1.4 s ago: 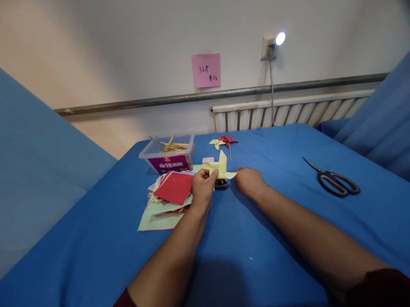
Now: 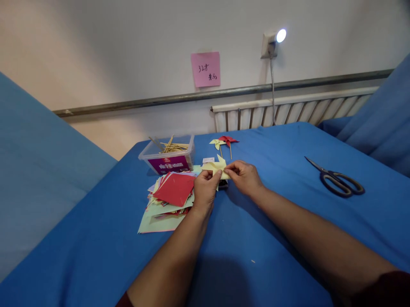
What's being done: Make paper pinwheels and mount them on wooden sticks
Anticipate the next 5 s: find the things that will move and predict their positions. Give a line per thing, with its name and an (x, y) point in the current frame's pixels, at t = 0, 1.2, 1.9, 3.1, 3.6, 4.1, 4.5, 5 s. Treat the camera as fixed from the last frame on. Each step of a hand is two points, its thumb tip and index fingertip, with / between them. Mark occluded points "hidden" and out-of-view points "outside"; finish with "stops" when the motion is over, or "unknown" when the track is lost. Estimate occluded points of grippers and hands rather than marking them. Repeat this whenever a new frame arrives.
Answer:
right hand: (227, 170)/(225, 172) (233, 164)/(234, 162) (225, 172)/(227, 176) (234, 171)/(233, 167) (231, 166)/(236, 167) (225, 172)/(226, 170) (222, 174)/(220, 176) (221, 176)/(217, 176)

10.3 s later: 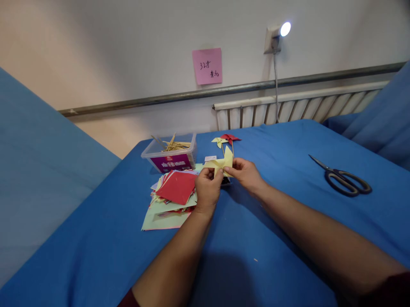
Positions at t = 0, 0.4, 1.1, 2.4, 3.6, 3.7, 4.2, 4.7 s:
yellow paper pinwheel: (223, 164) (223, 164) (224, 164) (231, 160) (214, 169) (214, 171) (220, 180) (226, 188)
right hand: (223, 168)/(225, 167) (224, 168)/(226, 168) (225, 166)/(227, 169) (232, 164)/(233, 166) (220, 182)/(215, 175) (218, 180)/(212, 172) (160, 159)/(163, 156) (173, 134)/(175, 141)

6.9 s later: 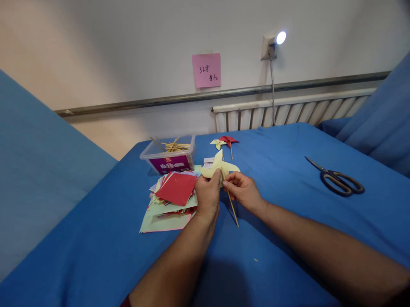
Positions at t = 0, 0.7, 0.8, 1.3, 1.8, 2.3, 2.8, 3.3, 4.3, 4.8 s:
wooden stick: (231, 200) (230, 201) (230, 201) (231, 201) (231, 199) (231, 198) (229, 202) (240, 201) (228, 202) (224, 206)
right hand: (222, 183)/(227, 184) (220, 184)/(227, 185) (220, 183)/(227, 185) (221, 183)/(228, 186) (222, 181)/(229, 185) (223, 181)/(228, 186) (225, 189)/(223, 179) (230, 180)/(225, 169) (221, 182)/(221, 180) (220, 185)/(220, 184)

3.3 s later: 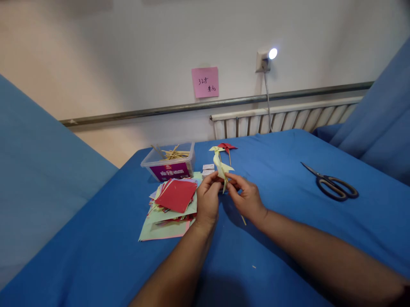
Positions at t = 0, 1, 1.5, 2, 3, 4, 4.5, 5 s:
yellow paper pinwheel: (221, 170) (218, 175) (220, 177) (218, 179) (221, 180) (222, 179) (225, 179) (225, 183)
wooden stick: (238, 207) (227, 208) (223, 212) (215, 216) (219, 214) (221, 213) (219, 215) (216, 228)
left hand: (222, 182)/(223, 173) (219, 174)/(217, 173) (222, 175)/(221, 176) (221, 178)/(220, 176) (224, 179)/(223, 177) (225, 178)/(225, 178) (228, 179)/(226, 177) (234, 184)/(232, 182)
right hand: (229, 186)/(224, 175) (220, 189)/(220, 186) (218, 191)/(219, 191) (233, 176)/(228, 179) (231, 175)/(231, 179) (226, 183)/(229, 185) (235, 173)/(234, 171) (232, 182)/(225, 178)

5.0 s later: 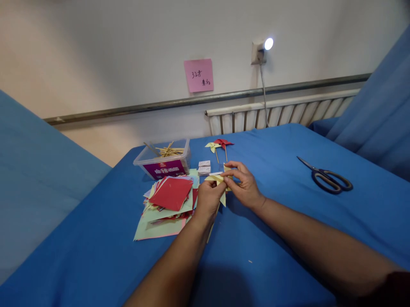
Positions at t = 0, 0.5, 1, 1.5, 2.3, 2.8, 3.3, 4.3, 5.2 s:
yellow paper pinwheel: (220, 180) (222, 179) (226, 173) (227, 173) (229, 172) (228, 173) (227, 176) (217, 174) (217, 174)
wooden stick: (212, 226) (216, 214) (221, 207) (223, 210) (222, 205) (227, 209) (227, 209) (223, 207) (229, 207)
left hand: (229, 181)/(227, 179) (226, 179)/(226, 176) (221, 177)/(224, 174) (226, 178)/(225, 178) (229, 181)/(226, 181) (224, 176)/(226, 178) (228, 178)/(225, 179) (218, 174)/(214, 174) (218, 175)/(216, 171)
right hand: (227, 179)/(220, 176) (224, 174)/(226, 179) (227, 172)/(227, 173) (228, 173)/(226, 172) (229, 172)/(228, 171) (229, 173)/(226, 171) (227, 176)/(226, 174) (220, 183)/(224, 176) (232, 169)/(229, 167)

